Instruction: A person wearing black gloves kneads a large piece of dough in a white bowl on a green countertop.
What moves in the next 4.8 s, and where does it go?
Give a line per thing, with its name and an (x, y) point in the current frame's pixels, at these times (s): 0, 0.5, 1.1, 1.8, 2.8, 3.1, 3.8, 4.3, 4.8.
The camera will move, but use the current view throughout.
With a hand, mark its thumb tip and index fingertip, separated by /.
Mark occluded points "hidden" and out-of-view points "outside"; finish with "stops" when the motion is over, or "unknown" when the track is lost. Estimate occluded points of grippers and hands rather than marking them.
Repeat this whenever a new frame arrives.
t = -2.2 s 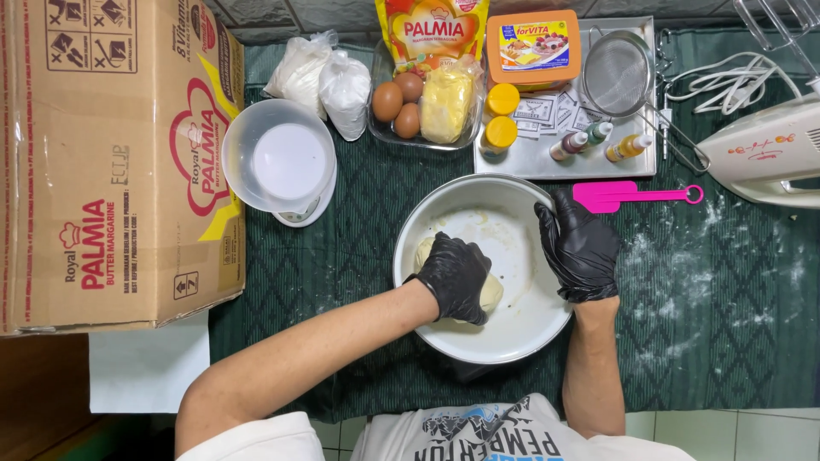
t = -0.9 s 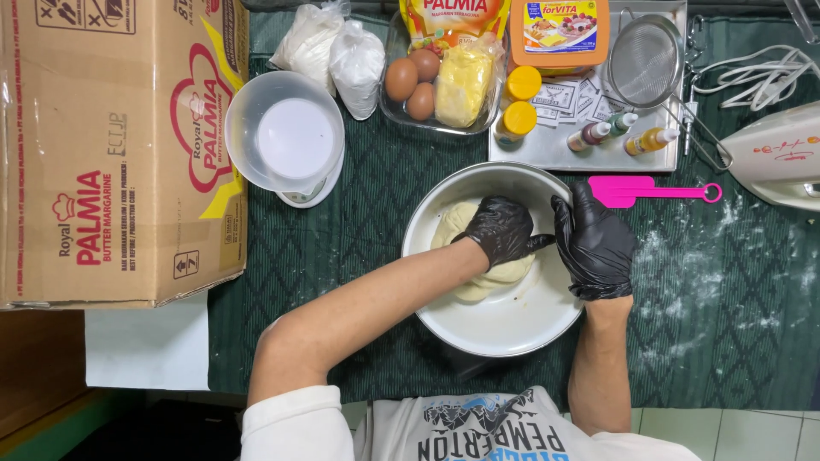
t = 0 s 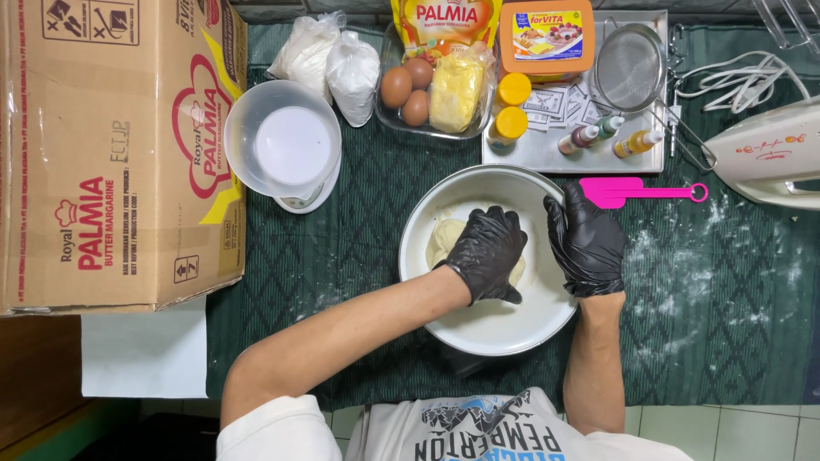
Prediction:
pale yellow dough: (469, 251) (460, 274) (459, 257) (477, 270) (482, 285) (474, 266) (463, 254) (465, 237) (466, 287)
left hand: (517, 302)/(509, 242) (513, 307)/(504, 273) (533, 263)/(514, 243) (493, 297)/(513, 237) (501, 292)/(461, 247) (500, 279)/(488, 256) (511, 267)/(500, 225) (513, 225)/(489, 218) (521, 321)/(512, 274)

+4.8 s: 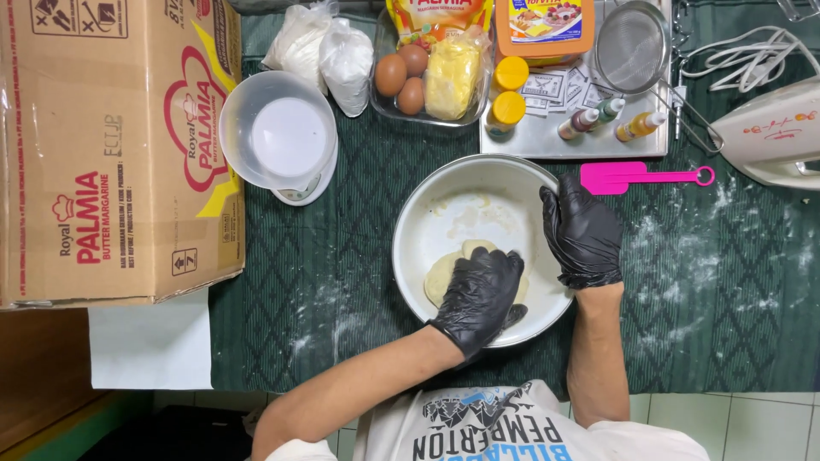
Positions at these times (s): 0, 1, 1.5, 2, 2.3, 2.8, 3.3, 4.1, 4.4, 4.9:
pale yellow dough: (466, 275) (485, 218) (507, 274) (454, 254) (457, 261) (473, 237) (484, 244) (474, 262) (453, 263) (474, 244)
left hand: (522, 309)/(512, 262) (517, 252)/(502, 242) (505, 302)/(509, 222) (490, 289)/(488, 244) (478, 297)/(497, 232) (515, 256)/(499, 221) (513, 252)/(512, 190) (509, 283)/(489, 225) (524, 266)/(497, 238) (534, 212)/(512, 213)

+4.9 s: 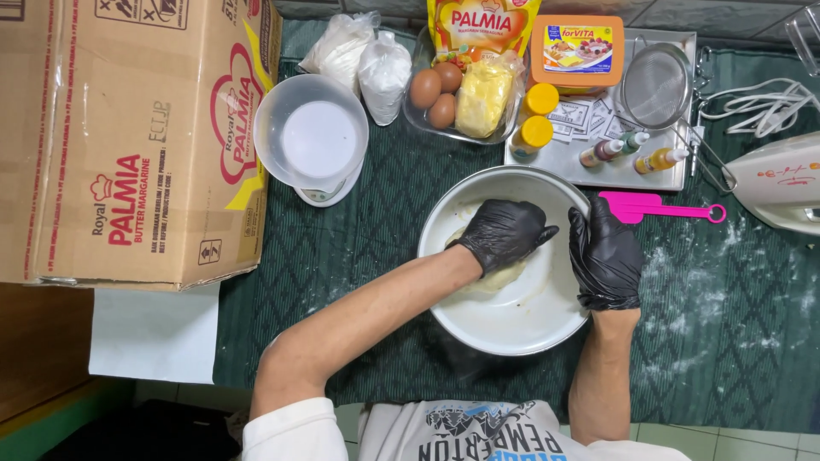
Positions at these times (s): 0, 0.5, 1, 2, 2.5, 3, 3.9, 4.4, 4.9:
pale yellow dough: (493, 259) (482, 269) (471, 266) (495, 275) (501, 276) (492, 282) (495, 269) (510, 269) (505, 263)
left hand: (555, 232)/(532, 231) (517, 285)/(521, 265) (525, 295)/(520, 264) (494, 317)/(489, 231) (489, 315)/(500, 239) (497, 323)/(497, 247) (488, 271)/(509, 235) (532, 297)/(553, 270) (542, 290)/(541, 247)
right hand: (574, 212)/(588, 205) (578, 216)/(592, 217) (578, 216)/(591, 217) (577, 216)/(587, 218) (576, 217)/(589, 214) (557, 212)/(570, 202) (565, 215)/(577, 206) stops

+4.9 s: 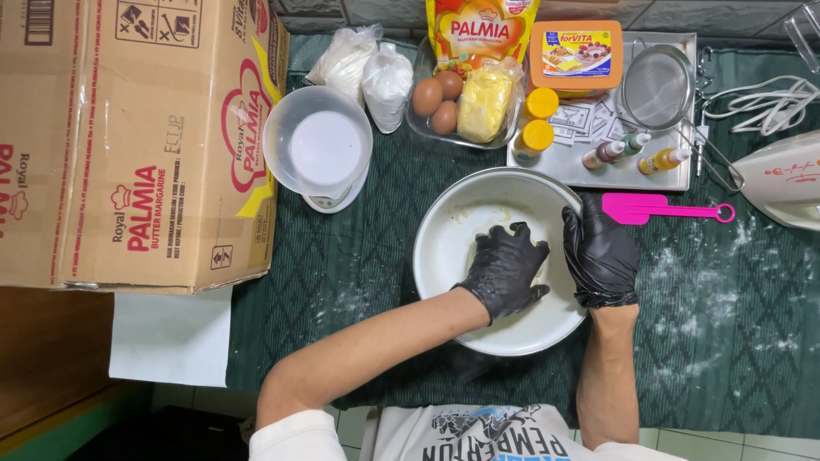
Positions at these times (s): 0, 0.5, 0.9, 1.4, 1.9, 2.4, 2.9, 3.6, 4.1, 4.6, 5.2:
pale yellow dough: (507, 265) (509, 276) (487, 277) (491, 288) (485, 253) (500, 246) (479, 287) (477, 263) (464, 250) (509, 218) (473, 247)
left hand: (545, 291)/(543, 248) (561, 263)/(540, 257) (519, 294)/(490, 279) (505, 312)/(514, 265) (503, 319)/(486, 300) (521, 292)/(538, 213) (502, 321)/(503, 266) (489, 271)/(497, 258) (515, 280)/(521, 254) (546, 233)/(526, 216) (512, 283)/(507, 267)

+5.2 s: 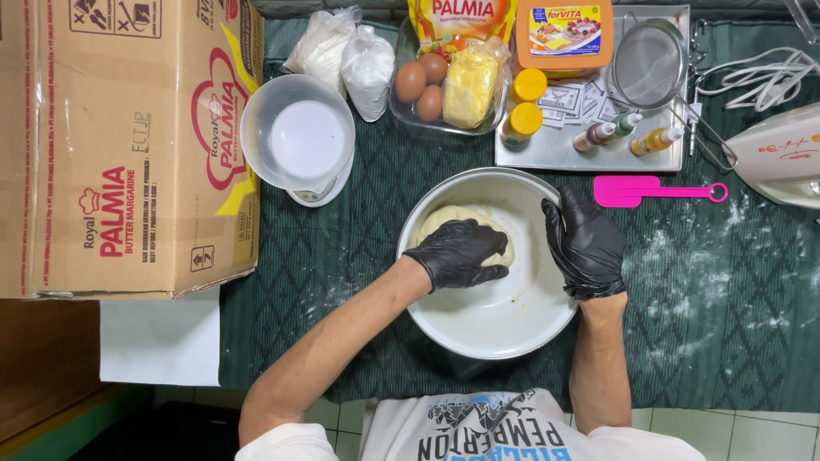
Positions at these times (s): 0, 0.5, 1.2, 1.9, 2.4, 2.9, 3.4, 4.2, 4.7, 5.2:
pale yellow dough: (464, 236) (480, 241) (494, 252) (527, 231) (538, 237) (553, 260) (544, 267) (531, 306) (561, 276) (559, 241)
left hand: (505, 271)/(499, 255) (452, 281)/(468, 211) (489, 268)/(479, 235) (524, 254)/(520, 185) (533, 229)/(510, 192) (517, 239)/(504, 221) (518, 272)/(507, 222) (487, 349)/(492, 297) (539, 240)/(539, 226) (477, 256)/(466, 194)
right hand: (547, 205)/(559, 191) (523, 228)/(538, 184) (491, 286)/(485, 214) (531, 243)/(528, 204) (553, 235)/(631, 129) (628, 209)/(622, 209) (631, 297)/(593, 234) (616, 323)/(583, 293) (628, 303)/(615, 261) (601, 259)/(628, 193)

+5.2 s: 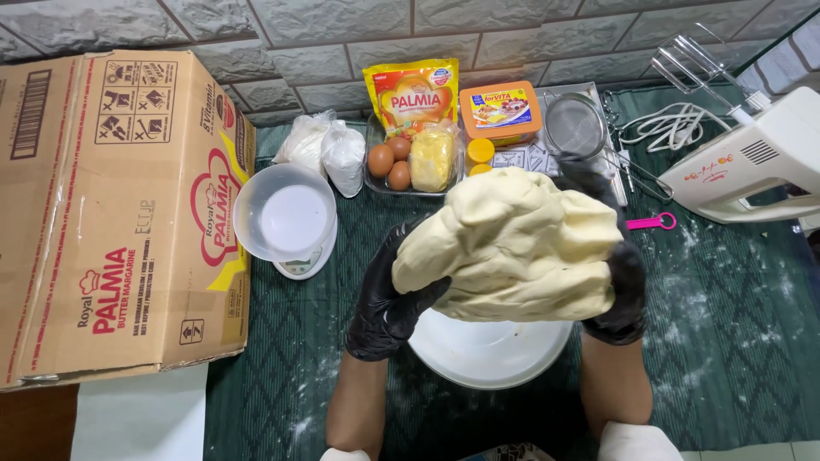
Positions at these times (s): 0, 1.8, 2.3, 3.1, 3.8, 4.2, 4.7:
pale yellow dough: (512, 248) (497, 297) (466, 244) (499, 271) (495, 270) (473, 287) (484, 283)
left hand: (446, 277)/(426, 222) (451, 267)/(451, 226) (424, 265)/(426, 239) (453, 272)/(420, 239) (461, 279)/(442, 253) (455, 274)/(443, 250) (435, 289)/(426, 264)
right hand: (550, 256)/(557, 198) (500, 289)/(527, 204) (504, 289)/(531, 210) (564, 241)/(574, 232) (529, 282)/(532, 218) (490, 310)/(487, 238) (584, 256)/(569, 262)

